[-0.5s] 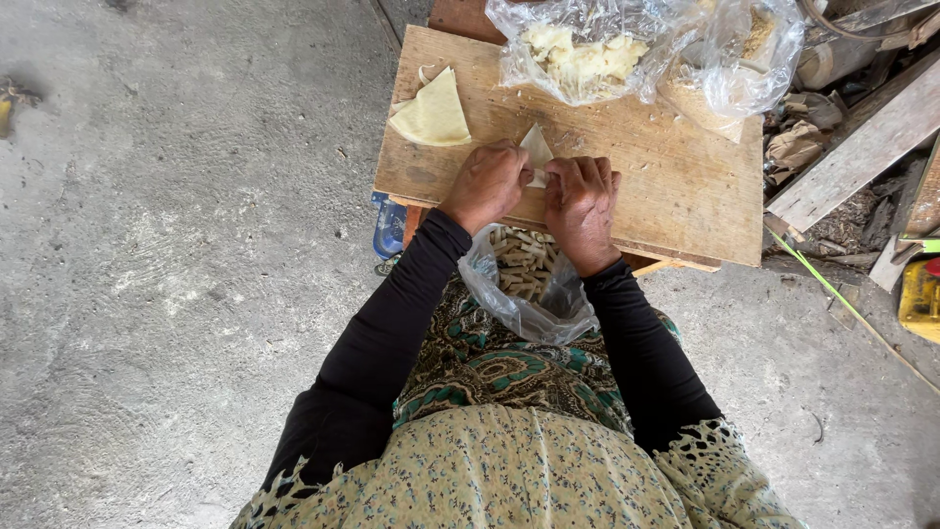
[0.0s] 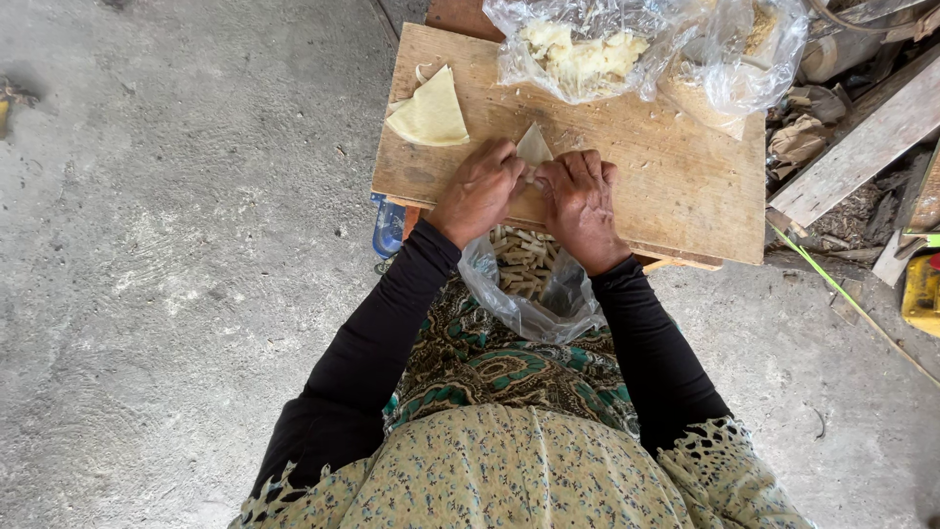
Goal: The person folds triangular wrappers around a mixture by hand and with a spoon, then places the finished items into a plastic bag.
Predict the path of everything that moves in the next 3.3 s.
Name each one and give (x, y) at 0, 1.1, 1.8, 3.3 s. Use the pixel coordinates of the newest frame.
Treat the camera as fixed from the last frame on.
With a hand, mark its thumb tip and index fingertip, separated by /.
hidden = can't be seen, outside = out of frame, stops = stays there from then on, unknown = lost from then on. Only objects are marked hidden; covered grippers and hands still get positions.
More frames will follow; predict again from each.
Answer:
left hand: (518, 178)/(513, 173) (525, 186)/(523, 171) (524, 207)/(529, 175) (520, 178)/(522, 174)
right hand: (540, 181)/(540, 178) (544, 168)/(546, 168) (604, 101)/(589, 101) (593, 173)/(560, 155)

